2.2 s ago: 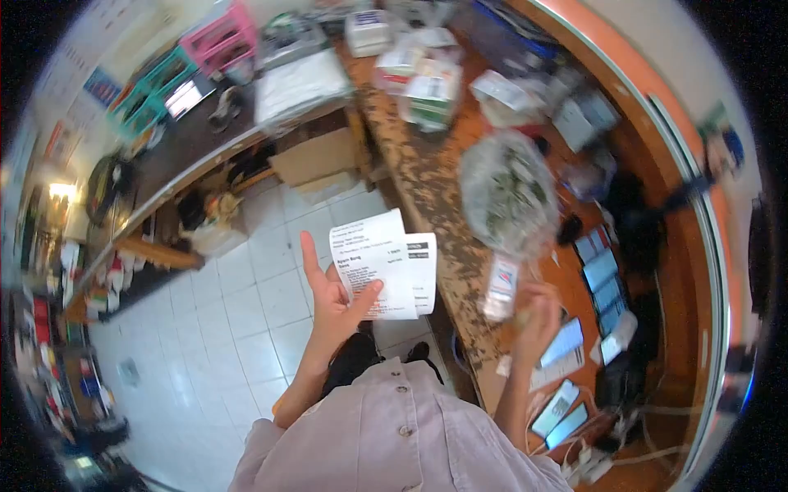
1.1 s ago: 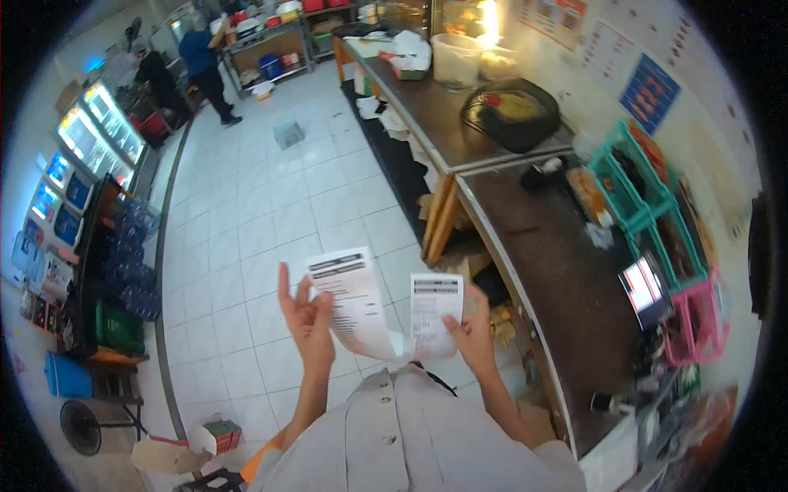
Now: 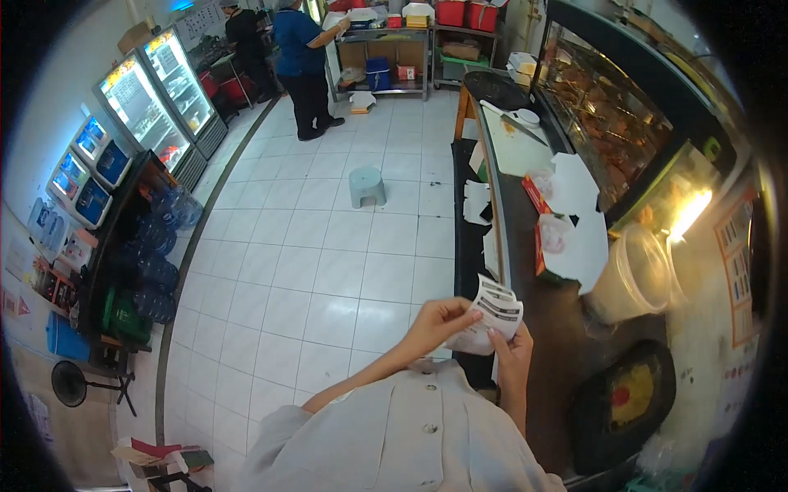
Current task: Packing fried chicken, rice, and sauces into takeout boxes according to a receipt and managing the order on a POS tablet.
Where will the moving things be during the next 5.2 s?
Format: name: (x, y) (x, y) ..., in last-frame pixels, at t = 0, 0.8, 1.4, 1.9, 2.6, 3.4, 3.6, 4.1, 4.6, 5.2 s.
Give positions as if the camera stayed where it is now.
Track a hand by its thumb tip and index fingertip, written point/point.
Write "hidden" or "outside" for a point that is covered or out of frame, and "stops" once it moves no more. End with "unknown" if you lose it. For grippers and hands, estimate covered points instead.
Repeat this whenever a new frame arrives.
shorter order receipt: (490, 317) (577, 39) (606, 49) stops
longer order receipt: (497, 294) (614, 79) (640, 85) (631, 94) stops
white paper takeout box: (560, 191) (560, 191) (560, 191) (560, 191) (550, 209) (551, 217) (549, 222) (545, 215) (578, 178) (550, 216)
white paper takeout box: (570, 248) (570, 248) (570, 248) (570, 248) (562, 264) (562, 269) stops
small bag of green leaves: hidden hidden hidden hidden hidden hidden hidden hidden (586, 229) (535, 216)
small bag of green leaves: hidden hidden hidden hidden hidden hidden hidden hidden (618, 209) (559, 242)
left hand: (477, 316)/(481, 315) (585, 23)/(589, 13) (614, 36)/(620, 33) (588, 37)/(591, 30) (536, 186)/(531, 190) (533, 196)/(530, 202) (531, 201)/(528, 207) (522, 192)/(524, 195) (580, 195)/(586, 192) (537, 208)/(545, 199)
right hand: (492, 329)/(499, 310) (629, 55)/(640, 47) (647, 62)/(661, 58) (635, 67)/(648, 62) (558, 296)/(568, 293) (590, 245)/(589, 238) (584, 241)/(582, 232) (616, 267)/(617, 264) (607, 207)/(610, 209) (557, 263)/(562, 260)

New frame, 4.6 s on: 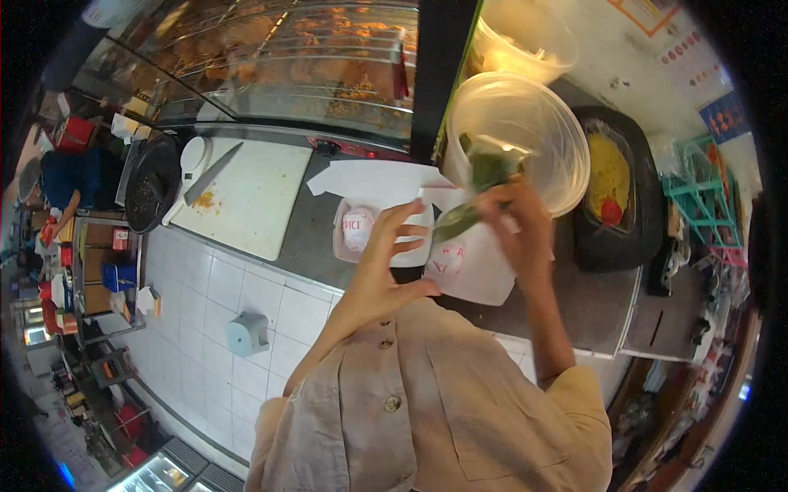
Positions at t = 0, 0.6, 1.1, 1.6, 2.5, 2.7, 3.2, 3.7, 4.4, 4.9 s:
white paper takeout box: (379, 215) (382, 218) (386, 217) (399, 218) stops
small bag of green leaves: (458, 219) (363, 221) (369, 220) (389, 220) stops
small bag of green leaves: (490, 170) (439, 248) stops
black mesh food cover: (616, 187) (616, 187) (616, 187) (611, 192) (663, 139) stops
red scoop with grey handle: (611, 212) (611, 212) (611, 212) (611, 212) (604, 211) (612, 217) (613, 196) (609, 200) (604, 208) (622, 205)
left hand: (423, 246)/(419, 219) (364, 241)/(352, 216) (371, 237)/(359, 211) (361, 233)/(338, 212) (566, 268)/(567, 258) (593, 262)/(593, 252) (600, 203)/(588, 210) (594, 201)/(583, 209) (589, 198)/(591, 211) (585, 244)/(582, 254)
right hand: (479, 201)/(485, 198) (471, 277)/(470, 265) (468, 274)/(466, 267) (614, 271)/(601, 267) (589, 229)/(588, 232) (608, 235)/(603, 237) (600, 211)/(599, 209) (614, 206)/(608, 212) (606, 225)/(603, 220) (626, 218)/(621, 226)

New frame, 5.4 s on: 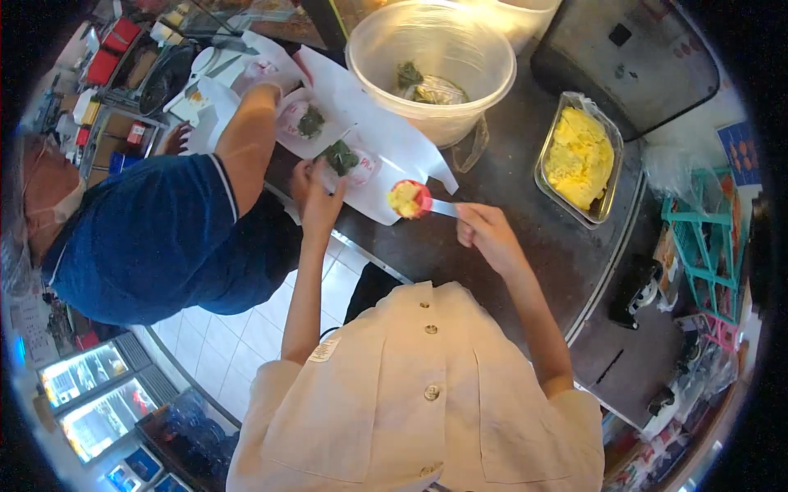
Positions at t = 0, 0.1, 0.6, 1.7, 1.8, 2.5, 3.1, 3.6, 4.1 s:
red scoop with grey handle: (412, 199) (396, 185) (461, 186) (572, 164) (576, 165) (559, 169) (560, 169) (539, 129) (302, 127)
left hand: (342, 178)/(325, 162) (351, 180)/(338, 160) (315, 169)/(320, 158) (531, 152)/(537, 175) (529, 154)/(535, 176) (414, 195)/(433, 205) (304, 171)/(318, 164) (271, 165)/(274, 158) (291, 120)/(280, 104)
right hand: (462, 208)/(460, 221) (432, 210)/(430, 212) (518, 205)/(504, 216) (594, 180)/(588, 194) (593, 182)/(587, 194) (570, 187)/(568, 196) (584, 189)/(582, 195) (585, 183)/(583, 199) (317, 135)/(321, 144)

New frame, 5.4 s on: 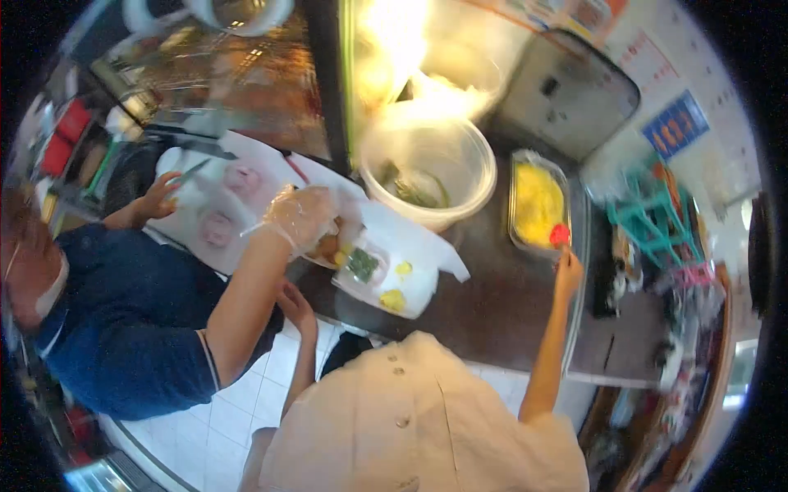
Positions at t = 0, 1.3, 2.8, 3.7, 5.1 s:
shorter order receipt: hidden outside (578, 279) (506, 310) hidden
red scoop with grey handle: (560, 236) (534, 225) stops
left hand: (298, 283)/(291, 278) (125, 33)/(148, 15) (605, 304)/(606, 289) (563, 285)/(555, 281) (545, 401)/(534, 399)
right hand: (567, 247)/(562, 249) (552, 335)/(538, 336) (602, 323)/(609, 297) (642, 274)/(637, 276) (658, 263)/(659, 263)

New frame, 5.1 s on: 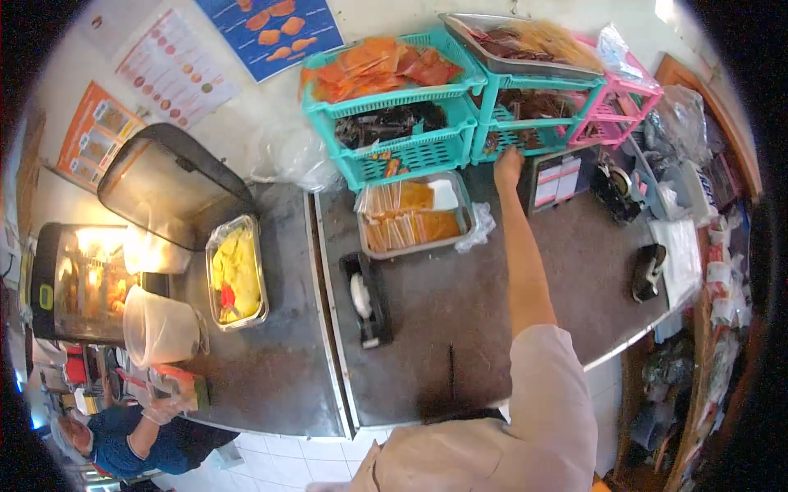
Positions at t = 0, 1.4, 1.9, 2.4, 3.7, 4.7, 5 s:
shorter order receipt: hidden hidden (340, 473) (277, 472) (214, 406) (241, 390) (241, 390)
clear sauce packet: hidden hidden (500, 157) (287, 318) hidden (186, 398) (186, 398)
black pen: (451, 371) (451, 371) (451, 371) hidden (444, 351) (184, 389) (166, 376)
left hand: (294, 466)/(288, 463) (319, 469)/(312, 465) (333, 473)/(323, 466) (268, 465)/(255, 468) (234, 411)/(212, 386) (283, 385)/(259, 365) (248, 402)/(239, 384)
right hand: (503, 151)/(508, 149) (490, 135)/(494, 124) (482, 160)/(483, 156) (256, 369)/(253, 363) (403, 396)/(415, 392) (149, 404)/(150, 402) (143, 394)/(145, 392)

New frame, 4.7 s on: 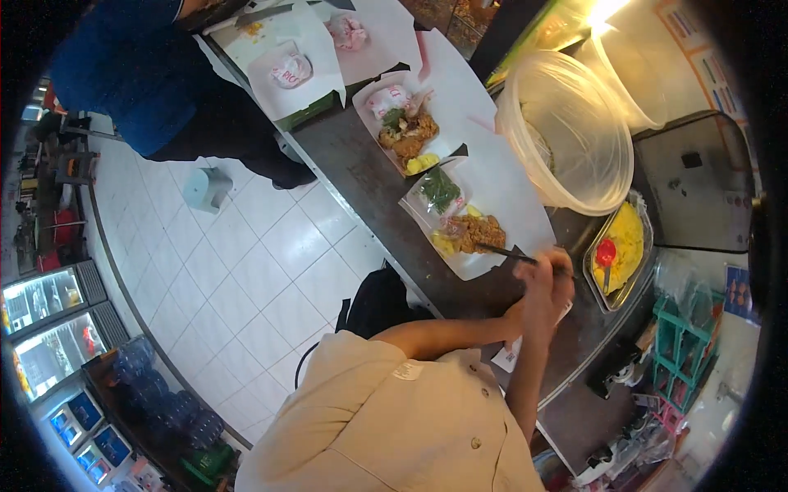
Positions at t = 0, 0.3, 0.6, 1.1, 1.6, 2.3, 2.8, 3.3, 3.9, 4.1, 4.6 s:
black pen: (520, 256) (477, 173) (459, 167) (451, 167) (530, 276) (526, 355) (513, 346) (519, 343) (540, 347) (542, 354) hidden
left hand: (522, 327)/(548, 308) (535, 340)/(552, 323) (535, 337)/(550, 323) (530, 342)/(551, 319) (528, 341)/(552, 318) (511, 347)/(554, 308) (508, 347)/(553, 307) (517, 349)/(560, 305) (513, 349)/(558, 308) (516, 352)/(558, 312) (593, 379)/(609, 371)
right hand: (546, 267)/(543, 259) (481, 171)/(471, 165) (453, 165)/(450, 154) (450, 165)/(449, 152) (555, 266)/(547, 253) (553, 343)/(553, 340) (539, 333)/(542, 332) (544, 334)/(545, 333) (562, 328)/(562, 322) (566, 343)/(573, 336) (564, 340)/(567, 328)

